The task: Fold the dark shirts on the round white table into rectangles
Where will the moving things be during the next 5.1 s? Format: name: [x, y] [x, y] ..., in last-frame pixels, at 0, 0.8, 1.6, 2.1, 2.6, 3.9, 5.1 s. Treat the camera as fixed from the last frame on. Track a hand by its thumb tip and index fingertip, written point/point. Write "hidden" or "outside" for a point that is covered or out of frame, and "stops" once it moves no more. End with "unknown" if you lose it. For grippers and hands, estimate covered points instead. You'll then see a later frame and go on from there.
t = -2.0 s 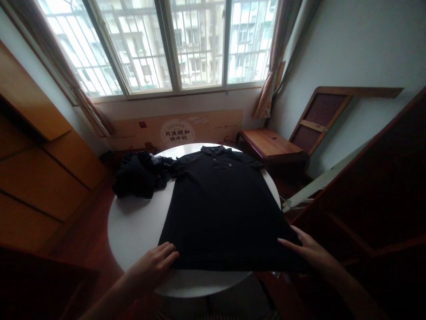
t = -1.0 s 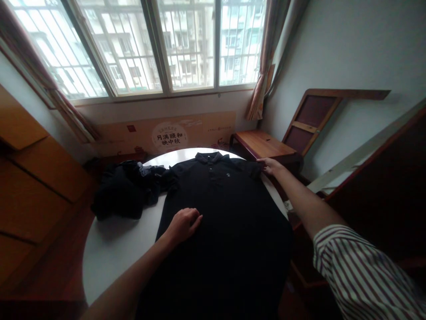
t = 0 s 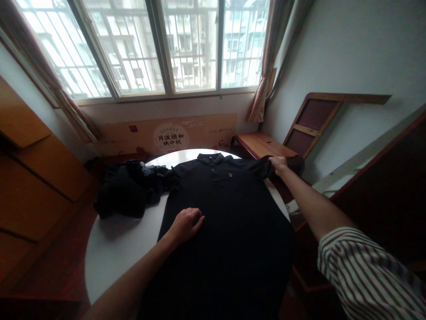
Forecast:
black polo shirt: [223, 222] [223, 224] [211, 227] [211, 226] [213, 226] [220, 222] [216, 208]
left hand: [203, 218]/[200, 220] [203, 219]/[201, 220] [174, 191]/[170, 187] [170, 171]/[167, 171] [201, 185]/[198, 183] [181, 165]/[180, 163] [154, 283]/[170, 274]
right hand: [265, 160]/[267, 158] [229, 173]/[230, 167] [220, 187]/[224, 177] [221, 187]/[224, 178] unknown

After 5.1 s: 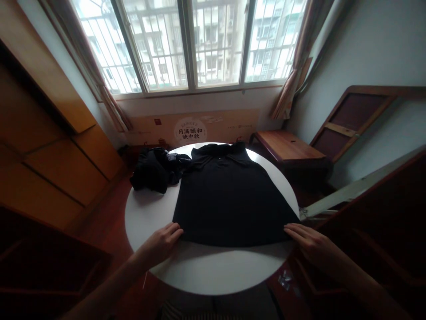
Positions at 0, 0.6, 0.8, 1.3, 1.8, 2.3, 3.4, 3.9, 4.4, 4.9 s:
black polo shirt: [228, 194] [226, 203] [226, 203] [232, 201] [232, 202] [227, 200] [227, 200] [228, 202] stops
left hand: [173, 240]/[185, 238] [198, 194]/[193, 199] [205, 163]/[204, 167] [211, 147]/[206, 146] [212, 147]/[212, 142] [214, 162]/[212, 158] [185, 268]/[190, 242] [171, 258]/[186, 254] [170, 262]/[177, 265] [189, 190]/[185, 196]
right hand: [304, 240]/[281, 233] [248, 191]/[246, 194] [225, 176]/[227, 180] [216, 172]/[217, 176] [216, 172]/[217, 175] [216, 173]/[217, 175] [284, 265]/[273, 245] [279, 252]/[260, 246] [317, 257]/[301, 257] [228, 207]/[227, 212]

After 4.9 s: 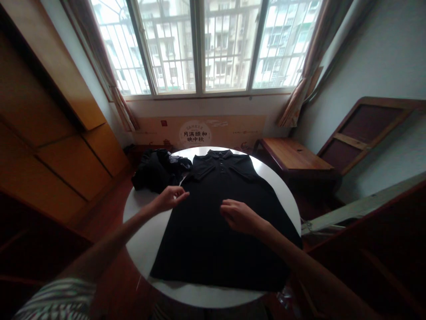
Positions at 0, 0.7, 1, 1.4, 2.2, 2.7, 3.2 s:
left hand: [188, 194]/[183, 200] [198, 154]/[195, 155] unknown
right hand: [226, 215]/[224, 220] [186, 210]/[187, 210] [187, 210]/[187, 210] [187, 210]/[187, 210] [188, 211]/[186, 209] [282, 270]/[280, 246] [301, 260]/[299, 245]

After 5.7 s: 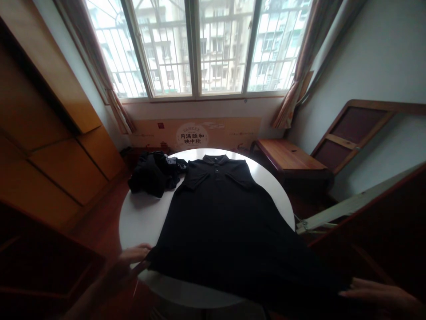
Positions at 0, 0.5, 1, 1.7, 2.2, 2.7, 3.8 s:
black polo shirt: [225, 218] [230, 205] [223, 185] [221, 183] [224, 189] [219, 222] [219, 211]
left hand: [149, 256]/[157, 263] [158, 181]/[157, 187] [193, 167]/[192, 170] [182, 198]/[191, 196] [172, 197]/[179, 193] [165, 152]/[164, 151] [174, 231]/[189, 226]

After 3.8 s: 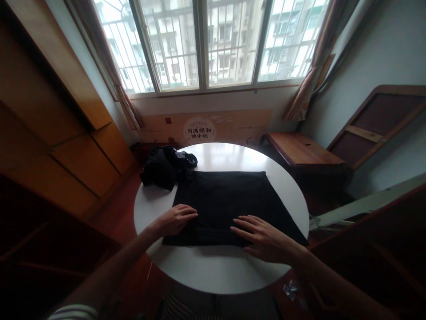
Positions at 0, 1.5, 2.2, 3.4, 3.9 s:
black polo shirt: [230, 204] [229, 205] [254, 201] [257, 205] [256, 207]
left hand: [185, 223]/[200, 218] [186, 190]/[179, 188] [284, 201]/[265, 177] [255, 259]/[257, 229] [241, 257]/[249, 247]
right hand: [245, 249]/[230, 231] [200, 224]/[198, 211] [242, 172]/[239, 170] [275, 214]/[267, 199] [246, 184]/[247, 178]

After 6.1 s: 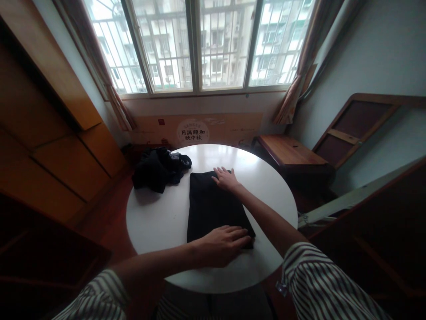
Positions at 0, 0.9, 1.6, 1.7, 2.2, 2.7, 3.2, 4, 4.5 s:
left hand: [241, 252]/[251, 238] [212, 251]/[211, 223] [188, 249]/[196, 232] [188, 246]/[196, 234] [191, 239]/[199, 231] [202, 248]/[204, 244] [220, 244]/[225, 234] [194, 182]/[197, 178] [197, 184]/[205, 177]
right hand: [212, 178]/[213, 169] [190, 187]/[190, 180] stops

